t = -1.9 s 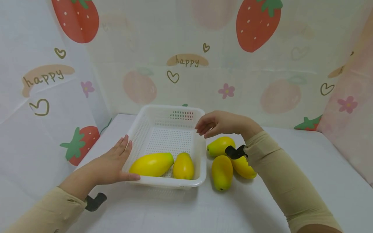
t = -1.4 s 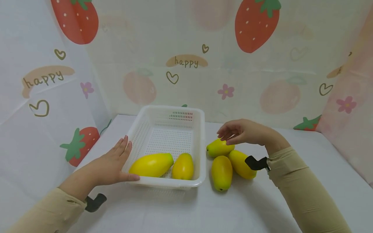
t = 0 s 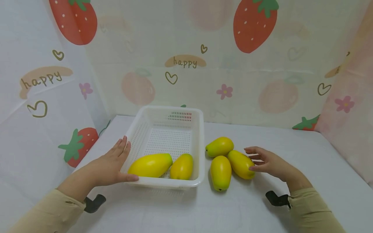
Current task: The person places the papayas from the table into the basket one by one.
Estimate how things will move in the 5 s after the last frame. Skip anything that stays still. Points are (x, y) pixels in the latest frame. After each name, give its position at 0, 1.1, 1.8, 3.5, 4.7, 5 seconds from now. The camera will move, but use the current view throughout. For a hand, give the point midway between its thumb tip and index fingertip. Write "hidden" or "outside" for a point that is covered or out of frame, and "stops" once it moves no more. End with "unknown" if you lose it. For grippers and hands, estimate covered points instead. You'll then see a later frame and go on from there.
yellow papaya: (241, 164) (242, 163) (242, 162) (241, 138) (188, 122) (177, 122)
right hand: (239, 156) (242, 157) (239, 157) (238, 135) (190, 121) (179, 121)

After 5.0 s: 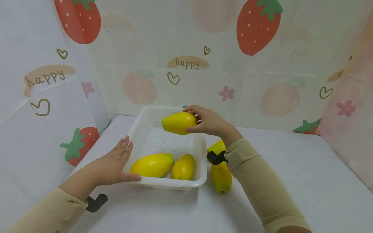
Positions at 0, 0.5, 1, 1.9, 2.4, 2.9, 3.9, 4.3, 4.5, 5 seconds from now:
yellow papaya: (180, 123) (162, 126) (153, 134) (150, 145) (150, 146) (151, 146) (154, 148) stops
right hand: (181, 121) (166, 124) (156, 130) (151, 140) (151, 141) (154, 140) (161, 133) (167, 127) (173, 125) (192, 123)

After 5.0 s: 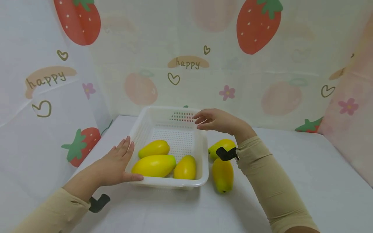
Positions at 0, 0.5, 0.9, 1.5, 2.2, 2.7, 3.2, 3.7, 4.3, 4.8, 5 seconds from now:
yellow papaya: (223, 175) (223, 175) (223, 175) (223, 175) (225, 175) (225, 173) (224, 173) (225, 173) (230, 165) (235, 146) (234, 139)
right hand: (192, 124) (211, 128) (218, 141) (219, 154) (226, 159) (223, 165) (221, 166) (223, 167) (229, 160) (234, 144) (234, 137)

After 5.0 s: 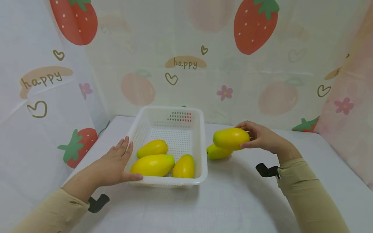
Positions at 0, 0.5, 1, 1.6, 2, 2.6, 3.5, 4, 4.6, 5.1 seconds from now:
yellow papaya: (231, 138) (220, 128) (202, 123) (185, 131) (181, 136) (180, 138) (174, 147) stops
right hand: (231, 137) (220, 127) (203, 122) (187, 126) (182, 131) (179, 133) (173, 141) (174, 140) (174, 135) (176, 125)

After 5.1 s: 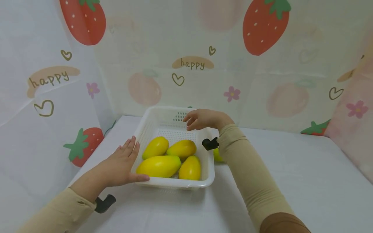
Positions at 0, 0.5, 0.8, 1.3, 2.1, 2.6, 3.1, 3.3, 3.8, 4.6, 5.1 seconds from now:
yellow papaya: (219, 155) (219, 155) (219, 155) (219, 155) (219, 155) (232, 154) (232, 155) (232, 155) (233, 155) (238, 143) (237, 127)
right hand: (182, 126) (193, 122) (200, 122) (219, 128) (229, 141) (227, 147) (226, 149) (227, 150) (227, 150) (234, 140) (232, 125)

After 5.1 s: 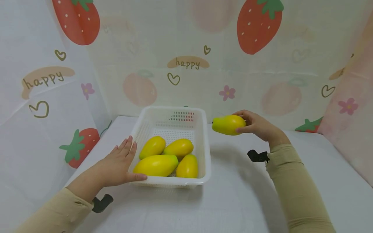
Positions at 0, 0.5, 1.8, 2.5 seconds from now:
yellow papaya: (228, 125) (205, 116) (174, 125) hidden
right hand: (228, 123) (205, 115) (174, 122) unknown

